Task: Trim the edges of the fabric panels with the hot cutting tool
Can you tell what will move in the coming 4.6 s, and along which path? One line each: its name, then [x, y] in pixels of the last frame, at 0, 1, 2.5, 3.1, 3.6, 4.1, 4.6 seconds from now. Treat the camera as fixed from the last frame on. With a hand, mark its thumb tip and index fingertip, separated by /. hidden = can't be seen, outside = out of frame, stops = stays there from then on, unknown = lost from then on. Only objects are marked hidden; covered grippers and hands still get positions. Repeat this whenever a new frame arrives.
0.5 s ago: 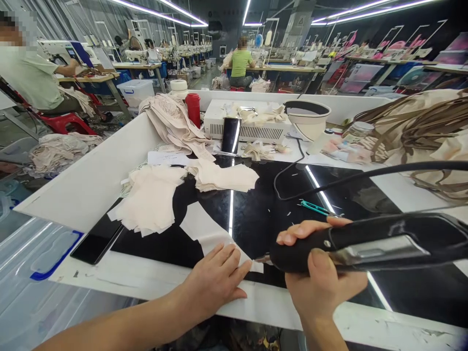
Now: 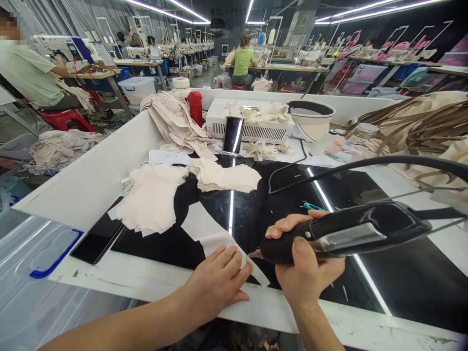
black hot cutting tool: [344, 234] [322, 215] [388, 259] [384, 259] [366, 243] [356, 234] [354, 237]
curved cream fabric panel: [218, 241] [221, 241] [225, 253] [223, 252] [224, 254] [224, 256] [229, 265]
left hand: [251, 301]/[251, 264] [235, 266]/[245, 261] [249, 268]/[255, 266] [245, 268]/[255, 268] [241, 264]/[255, 267] [239, 268]/[255, 269] [246, 277]/[255, 267]
right hand: [289, 230]/[306, 215] [276, 218]/[296, 202] [317, 256]/[333, 236] [317, 254]/[333, 236] [306, 238]/[324, 224] [299, 229]/[318, 217] [294, 234]/[313, 220]

